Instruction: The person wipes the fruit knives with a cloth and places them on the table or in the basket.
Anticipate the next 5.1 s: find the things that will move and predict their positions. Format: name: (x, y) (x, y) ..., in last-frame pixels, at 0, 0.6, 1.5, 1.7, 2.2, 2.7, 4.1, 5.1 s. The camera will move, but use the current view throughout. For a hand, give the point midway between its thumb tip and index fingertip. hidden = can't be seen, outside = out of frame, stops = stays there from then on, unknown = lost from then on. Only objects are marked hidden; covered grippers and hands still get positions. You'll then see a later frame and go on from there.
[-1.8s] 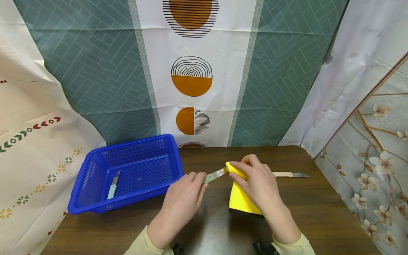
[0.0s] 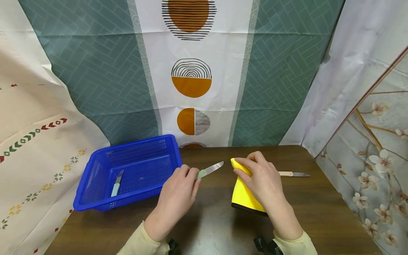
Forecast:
green-handled fruit knife: (205, 172) (192, 170) (167, 166) (162, 165) (146, 161) (142, 161) (137, 176) (137, 178)
yellow cloth: (246, 188) (246, 191) (247, 201) (247, 203) stops
left hand: (197, 177) (183, 174) (159, 173) (153, 171) (138, 169) (136, 171) (132, 186) (132, 187)
right hand: (234, 166) (231, 169) (230, 183) (229, 185) stops

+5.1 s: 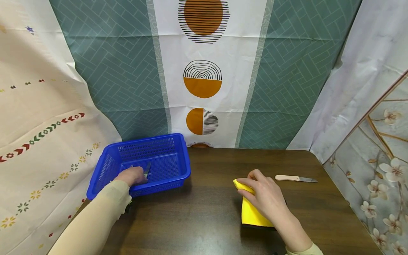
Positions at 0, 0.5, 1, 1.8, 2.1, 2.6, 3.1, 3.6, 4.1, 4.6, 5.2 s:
yellow cloth: (254, 205) (255, 204) (257, 204) (264, 204) (269, 205) (277, 205) (285, 206) (293, 209) (301, 210) (307, 210) (312, 210)
left hand: (140, 182) (142, 182) (144, 171) (165, 155) (173, 155) (187, 157) (202, 159) (219, 162) (232, 164) (241, 166) (256, 170)
right hand: (237, 187) (238, 187) (239, 187) (247, 186) (252, 186) (260, 185) (268, 187) (277, 188) (286, 189) (292, 188) (298, 188)

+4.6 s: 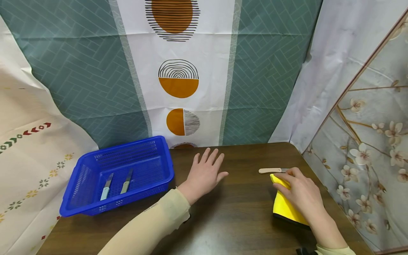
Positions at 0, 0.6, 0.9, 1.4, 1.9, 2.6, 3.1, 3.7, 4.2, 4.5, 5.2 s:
peach-handled fruit knife: (279, 170) (279, 170) (279, 170) (279, 170) (279, 170) (279, 170) (274, 170) (257, 171) (240, 173) (232, 175) (218, 177)
yellow cloth: (288, 201) (292, 201) (295, 201) (297, 202) (302, 204) (303, 206) (300, 204) (289, 200) (277, 198) (271, 197) (262, 194)
left hand: (224, 164) (238, 167) (245, 168) (253, 172) (264, 176) (266, 179) (261, 180) (244, 183) (227, 186) (219, 188) (205, 192)
right hand: (273, 181) (278, 181) (281, 182) (284, 182) (290, 184) (291, 185) (288, 185) (277, 181) (263, 179) (258, 179) (248, 177)

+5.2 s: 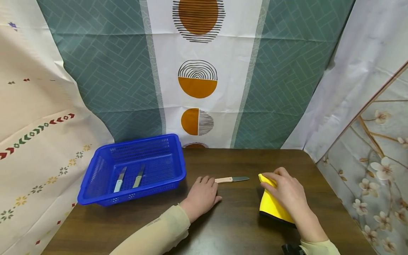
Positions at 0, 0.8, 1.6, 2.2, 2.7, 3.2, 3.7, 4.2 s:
peach-handled fruit knife: (230, 179) (222, 180) (222, 181) (219, 177) (212, 173) (211, 172) (209, 168) (208, 166)
yellow cloth: (275, 200) (266, 196) (263, 196) (261, 196) (255, 193) (249, 190) (242, 186) (236, 185)
left hand: (216, 193) (210, 185) (208, 182) (205, 181) (201, 179) (200, 178) (198, 176) (198, 173)
right hand: (261, 181) (253, 178) (249, 178) (247, 176) (241, 173) (235, 170) (227, 166) (221, 167)

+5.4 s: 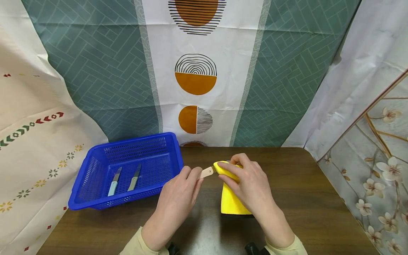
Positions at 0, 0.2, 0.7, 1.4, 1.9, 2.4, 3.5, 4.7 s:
yellow cloth: (234, 191) (236, 189) (240, 188) (245, 185) (249, 184) (238, 188) (233, 191) (242, 188)
right hand: (218, 172) (221, 171) (226, 168) (232, 164) (236, 163) (224, 169) (217, 173) (228, 167)

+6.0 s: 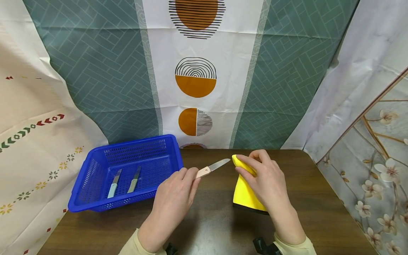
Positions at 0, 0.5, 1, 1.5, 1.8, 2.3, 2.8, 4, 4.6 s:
yellow cloth: (248, 186) (248, 185) (247, 185) (247, 185) (247, 185) (245, 186) (239, 189) (230, 196) (233, 193)
right hand: (236, 164) (236, 164) (236, 163) (236, 164) (236, 163) (234, 164) (225, 169) (213, 177) (217, 174)

